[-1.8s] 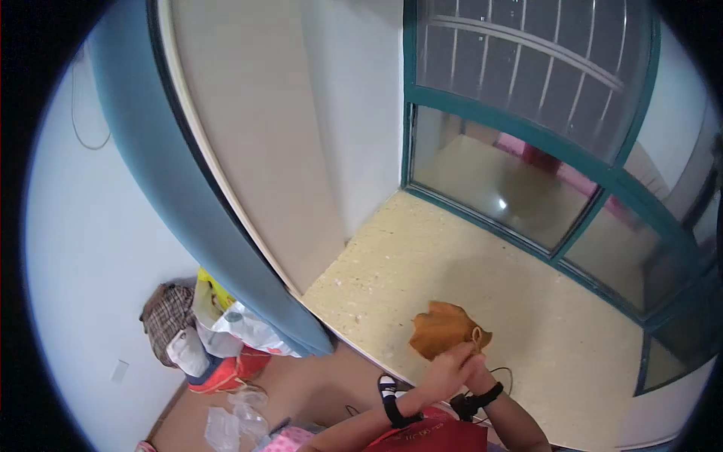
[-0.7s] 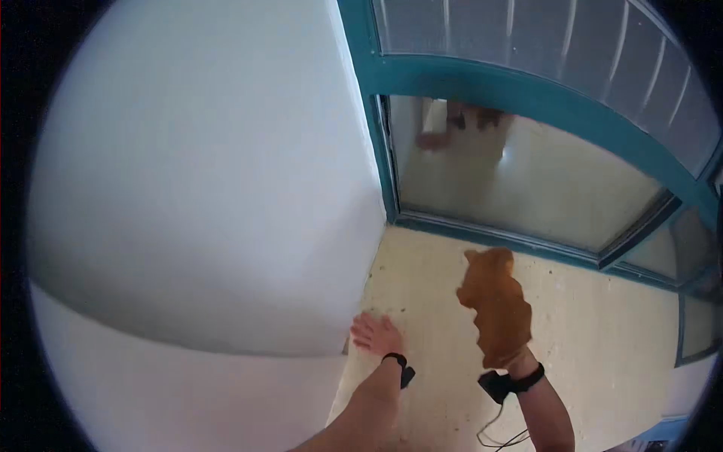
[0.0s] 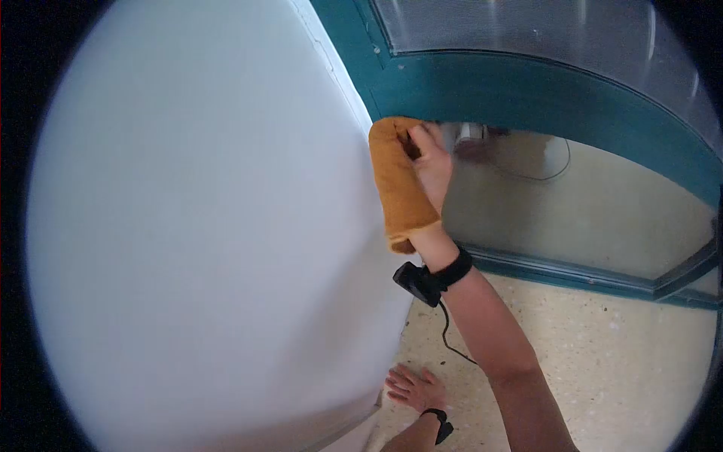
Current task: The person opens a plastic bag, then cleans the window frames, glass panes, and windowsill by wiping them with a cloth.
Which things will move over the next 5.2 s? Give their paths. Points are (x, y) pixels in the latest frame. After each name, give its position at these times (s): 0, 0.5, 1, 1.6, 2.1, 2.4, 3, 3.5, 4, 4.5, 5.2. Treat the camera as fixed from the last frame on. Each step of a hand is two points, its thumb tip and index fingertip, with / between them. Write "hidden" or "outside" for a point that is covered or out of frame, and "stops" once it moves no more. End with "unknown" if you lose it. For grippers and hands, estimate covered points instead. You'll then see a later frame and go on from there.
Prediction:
orange-brown cleaning cloth: (399, 181) (398, 182) (431, 263) (452, 305) (394, 132) (389, 145) (435, 252) (491, 268) (649, 297) (644, 305) (553, 350)
right hand: (396, 132)/(399, 129) (405, 163)/(408, 161) (438, 258)/(438, 255) (447, 277)/(444, 276) (393, 163)/(395, 140) (396, 159)/(398, 142) (437, 259)/(437, 248) (501, 277)/(497, 266) (646, 297)/(650, 293) (633, 291)/(640, 293) (575, 341)/(563, 333)

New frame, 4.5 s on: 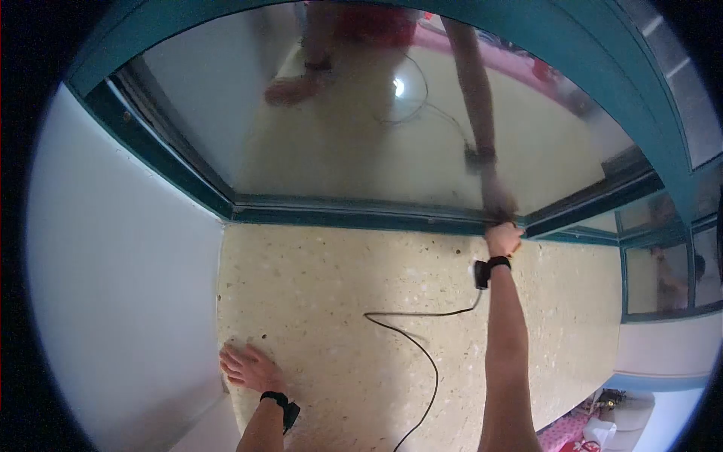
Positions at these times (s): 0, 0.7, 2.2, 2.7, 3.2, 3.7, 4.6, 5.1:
orange-brown cleaning cloth: (514, 244) (350, 325) (670, 204) (640, 49) hidden (91, 65) (668, 192) (520, 322)
right hand: (496, 228)/(506, 230) (380, 311)/(360, 302) (667, 209)/(675, 204) (631, 41)/(654, 54) unknown

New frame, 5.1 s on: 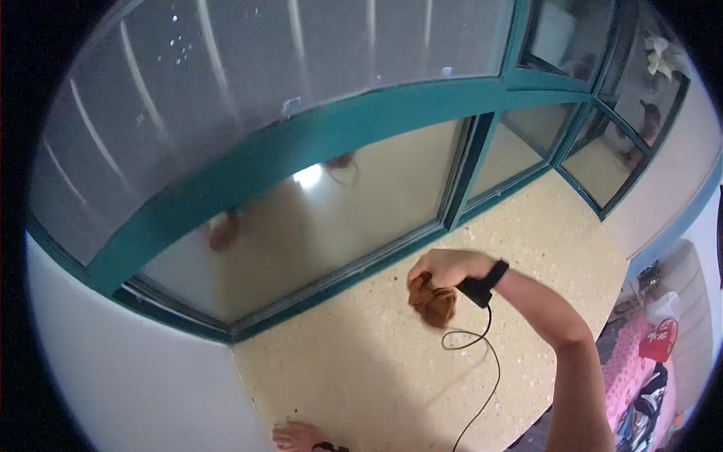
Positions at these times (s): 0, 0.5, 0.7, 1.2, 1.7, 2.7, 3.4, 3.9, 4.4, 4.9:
orange-brown cleaning cloth: (433, 301) (433, 226) (443, 233) (386, 258) (277, 371) (411, 248) (438, 232) (447, 296) (247, 369) (243, 350)
right hand: (425, 292)/(411, 285) (431, 232)/(441, 213) (427, 242)/(435, 226) (385, 261)/(386, 256) (271, 357)/(261, 353) (408, 248)/(408, 247) (439, 236)/(442, 232) (446, 282)/(448, 282) (248, 353)/(248, 348) (247, 365)/(235, 353)

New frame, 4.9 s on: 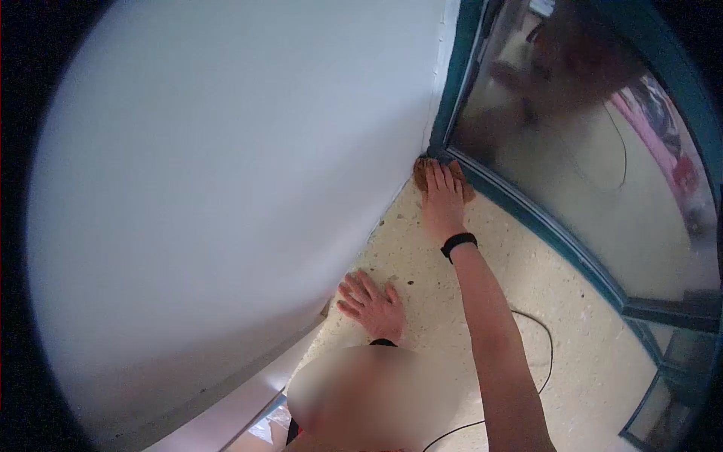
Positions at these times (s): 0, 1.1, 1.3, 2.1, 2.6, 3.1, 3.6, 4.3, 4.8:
orange-brown cleaning cloth: (442, 179) (337, 361) (320, 384) outside outside outside outside outside outside
left hand: (386, 287)/(357, 275) (286, 423)/(289, 420) (288, 427)/(292, 423) (307, 415)/(309, 412) outside outside outside outside outside/(345, 450)
right hand: (425, 194)/(429, 170) (326, 375)/(313, 357) (311, 400)/(297, 387) outside outside unknown

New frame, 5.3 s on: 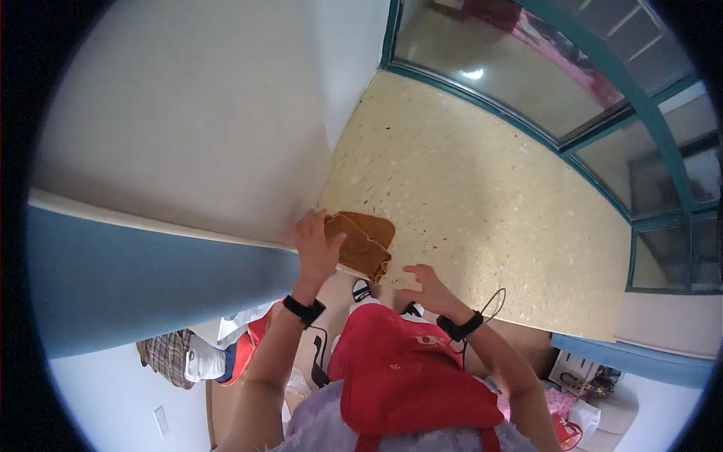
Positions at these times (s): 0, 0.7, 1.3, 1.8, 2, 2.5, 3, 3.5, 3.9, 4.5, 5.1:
orange-brown cleaning cloth: (358, 243) (426, 255) (369, 256) (361, 233) (409, 217) (466, 214) (393, 222) (468, 177) (448, 200) (451, 155) (389, 154)
left hand: (340, 238)/(322, 212) (442, 257)/(422, 236) (372, 253)/(351, 236) (370, 222)/(349, 204) (421, 212)/(407, 189) (478, 219)/(476, 192) (400, 223)/(387, 196) (482, 188)/(476, 164) (459, 213)/(456, 185) (471, 164)/(459, 141) (397, 143)/(372, 130)
right hand: (402, 292)/(406, 267) (524, 321)/(531, 317) (523, 294)/(531, 289) (528, 291)/(541, 294) (528, 292)/(541, 294) (519, 286)/(537, 295) (495, 245)/(531, 241) (495, 245)/(531, 239) (494, 250)/(531, 243) stops

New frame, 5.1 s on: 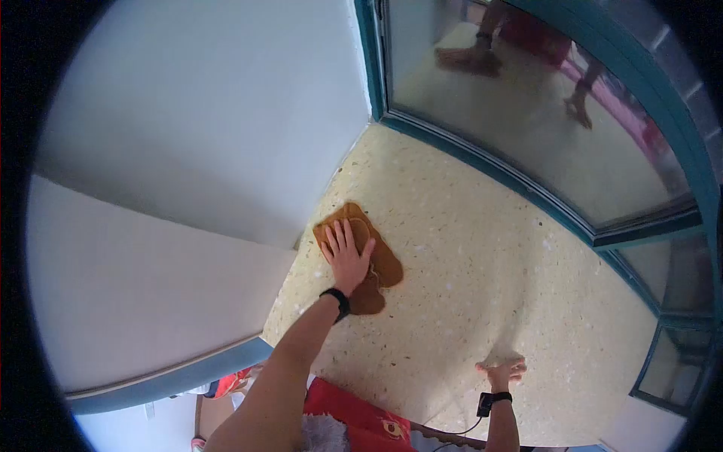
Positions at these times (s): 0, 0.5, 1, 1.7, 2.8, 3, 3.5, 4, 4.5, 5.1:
orange-brown cleaning cloth: (359, 255) (380, 174) (442, 175) (544, 249) (384, 221) (437, 203) (449, 342) (354, 375) (293, 337) (412, 405)
left hand: (371, 241)/(343, 221) (396, 156)/(374, 137) (463, 157)/(433, 143) (558, 252)/(560, 232) (396, 205)/(384, 183) (452, 196)/(449, 172) (448, 367)/(473, 350) (349, 393)/(369, 383) (293, 335)/(282, 320) (423, 417)/(435, 407)
right hand: (474, 367)/(524, 361) (471, 368)/(524, 362) (470, 366)/(522, 363) (472, 364)/(524, 362) (471, 364)/(525, 361) (470, 363)/(523, 362) (469, 371)/(519, 357) (478, 371)/(523, 363) outside/(466, 448) outside

